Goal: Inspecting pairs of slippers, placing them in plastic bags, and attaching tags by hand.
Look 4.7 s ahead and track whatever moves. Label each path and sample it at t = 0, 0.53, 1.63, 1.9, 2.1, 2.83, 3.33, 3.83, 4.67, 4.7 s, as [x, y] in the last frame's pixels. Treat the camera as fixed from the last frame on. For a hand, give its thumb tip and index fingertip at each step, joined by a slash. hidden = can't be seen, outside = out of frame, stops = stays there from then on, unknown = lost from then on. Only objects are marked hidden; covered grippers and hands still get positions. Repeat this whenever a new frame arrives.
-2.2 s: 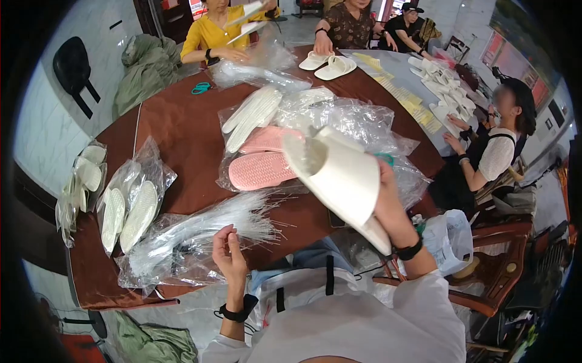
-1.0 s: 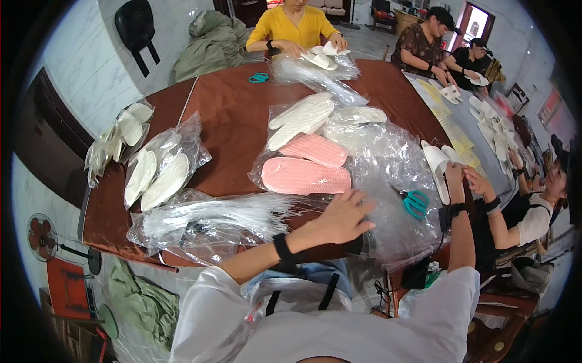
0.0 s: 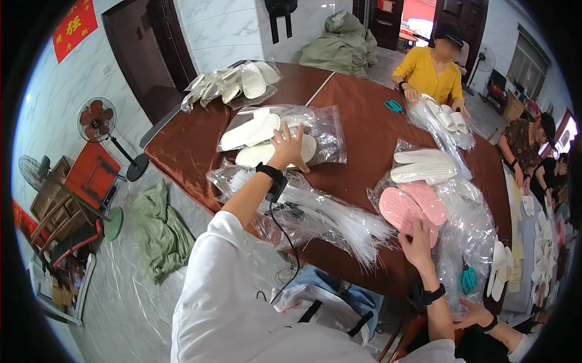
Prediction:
bagged pair of white slippers: [271, 139] [304, 134] [345, 167] stops
bagged pair of white slippers: [226, 86] [226, 86] [226, 86] [226, 86] [220, 83] [295, 114] [278, 141] stops
bagged pair of white slippers: [202, 91] [202, 91] [202, 91] [202, 91] [202, 91] [202, 91] [202, 91] [199, 96] [248, 112] [250, 114]
left hand: [305, 172]/[300, 123] [350, 137]/[358, 122] [220, 108]/[198, 87] [239, 104]/[217, 78] [225, 95]/[209, 86] [320, 96]/[319, 100] [237, 110]/[233, 103] [225, 109]/[215, 100] [242, 119]/[238, 119] [233, 117]/[228, 116]
right hand: [402, 236]/[410, 220] [403, 237]/[412, 220] [369, 253]/[381, 242] [367, 257]/[380, 246] stops

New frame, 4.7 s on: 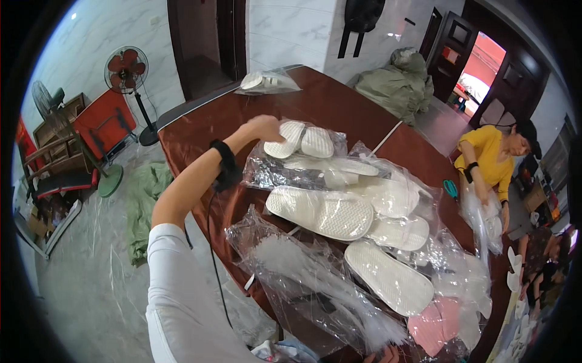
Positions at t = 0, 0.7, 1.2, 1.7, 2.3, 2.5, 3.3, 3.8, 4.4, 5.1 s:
clear plastic bag: [267, 82] [269, 83] [287, 98] [348, 133] [484, 257] [477, 310] [427, 336] [425, 333] [427, 322] [466, 270]
white slipper: [252, 81] [258, 81] [273, 102] [323, 150] [455, 272] [459, 316] [405, 333] [405, 333] [407, 325] [450, 281]
white slipper: [272, 81] [278, 82] [298, 98] [372, 132] [485, 262] [487, 307] [444, 313] [444, 313] [446, 317] [475, 288]
left hand: [281, 144]/[273, 137] [283, 104]/[276, 92] [294, 71]/[293, 75] [361, 23]/[380, 14] [570, 205]/[562, 187] [511, 320]/[533, 275] [359, 351]/[381, 336] [373, 322]/[379, 299] [437, 276]/[428, 272] [521, 236]/[518, 227]
right hand: [376, 353]/[388, 345] outside/[387, 359] [370, 361]/[388, 356] [374, 354]/[391, 347] outside outside outside outside outside outside

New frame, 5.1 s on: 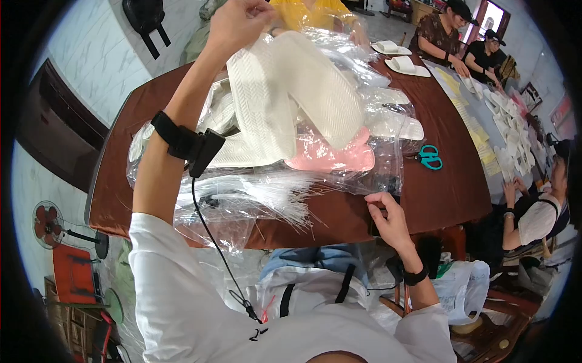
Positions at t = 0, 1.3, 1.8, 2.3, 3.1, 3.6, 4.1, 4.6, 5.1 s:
clear plastic bag: [296, 86] [313, 74] [305, 72] [299, 64] [261, 188] [261, 188] [255, 186] [220, 167] [161, 126]
white slipper: [262, 104] [275, 92] [275, 86] [285, 86] [287, 184] [288, 185] [294, 184] [304, 201] [309, 201]
white slipper: [323, 88] [332, 91] [337, 84] [337, 85] [284, 157] stops
left hand: [273, 18]/[270, 18] outside outside [202, 8]/[203, 5] [209, 184]/[194, 168] [216, 180]/[203, 163] [206, 180]/[198, 159] [166, 135]/[166, 116] [63, 70]/[68, 52]
right hand: [372, 206]/[369, 200] [390, 118]/[399, 99] [385, 71]/[385, 71] [388, 56]/[388, 56] [355, 198]/[353, 191] [331, 205]/[328, 190] [338, 180]/[334, 172] [352, 185]/[345, 178] [361, 184]/[353, 178]

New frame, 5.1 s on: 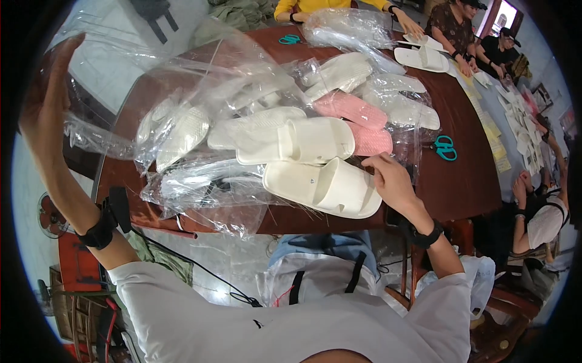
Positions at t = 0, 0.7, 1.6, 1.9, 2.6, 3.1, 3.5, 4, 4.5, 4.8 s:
clear plastic bag: [173, 100] [375, 211] [419, 213] [428, 228] [426, 216] [429, 207] [431, 199] [420, 189] [432, 186] [439, 185]
teal scissors: [443, 147] [443, 147] [443, 147] [443, 147] [443, 147] [443, 147] [443, 147] [443, 147] [474, 162] [491, 169]
left hand: [65, 52]/[72, 33] [364, 117]/[389, 90] [421, 182]/[417, 173] [429, 190]/[421, 190] [418, 167]/[418, 163] [406, 151]/[407, 146] [422, 143]/[420, 132] [417, 132]/[412, 126] [424, 124]/[418, 119] [424, 118]/[418, 113]
right hand: [376, 171]/[369, 164] [470, 152]/[444, 142] [480, 178]/[475, 181] [485, 192]/[478, 193] [474, 214]/[469, 213] [477, 193]/[473, 190] [474, 178]/[470, 176] [453, 153]/[451, 145] [475, 169]/[480, 166] [491, 180]/[496, 175]

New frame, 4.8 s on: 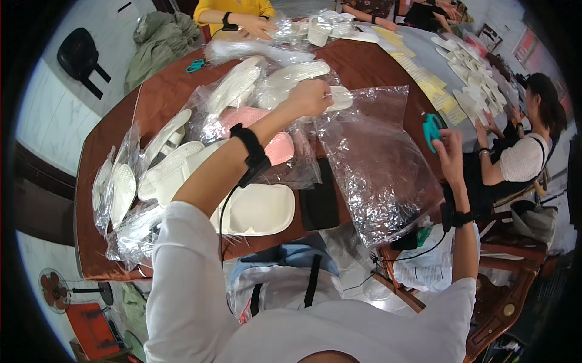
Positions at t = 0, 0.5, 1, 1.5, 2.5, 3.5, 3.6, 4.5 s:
clear plastic bag: [377, 163] [367, 156] [371, 163] stops
white slipper: [244, 210] [244, 210] [244, 210] [240, 210] [251, 241] [251, 235] [251, 235] [236, 242]
white slipper: [194, 169] [194, 169] [194, 169] [178, 191] [173, 237] [178, 230] stops
teal scissors: [431, 130] [383, 146] stops
left hand: [331, 101]/[324, 97] [312, 99]/[307, 76] [184, 196]/[185, 185] [210, 184]/[209, 184] [212, 232]/[217, 234] [223, 238]/[223, 234] [223, 238]/[223, 234] [229, 238]/[227, 226]
right hand: [436, 140]/[441, 134] [396, 152]/[398, 142] [308, 209]/[308, 190] [280, 200]/[283, 180] [264, 199]/[256, 194] [247, 183]/[243, 174] [246, 184]/[243, 175] [221, 193]/[220, 188]

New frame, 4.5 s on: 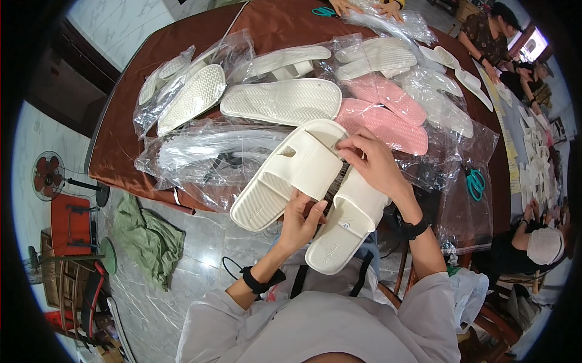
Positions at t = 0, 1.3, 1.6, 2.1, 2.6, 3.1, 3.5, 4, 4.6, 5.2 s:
bagged pair of white slippers: [281, 86] [281, 86] [281, 86] [281, 86] [281, 86] [281, 86] [281, 86] [282, 88] [282, 79] [318, 71]
white slipper: [350, 215] [365, 206] [423, 184] [513, 209] [501, 165] [507, 176] stops
white slipper: [289, 174] [307, 182] [350, 186] [499, 201] [490, 165] stops
left hand: [324, 203]/[325, 190] [336, 218]/[335, 203] [395, 272]/[395, 232] [380, 272]/[404, 266] [257, 191]/[263, 176] [254, 179]/[233, 155] [242, 154]/[229, 139] [229, 89]/[229, 97] [266, 40]/[262, 50] [264, 76]/[223, 39]
right hand: [345, 152]/[343, 147] [339, 214]/[355, 197] [401, 231]/[407, 214] [520, 205]/[522, 199] [508, 159]/[509, 163] [444, 192]/[446, 173] [369, 122]/[377, 99] [360, 130]/[364, 107] [320, 97]/[325, 49] [377, 37]/[375, 23]

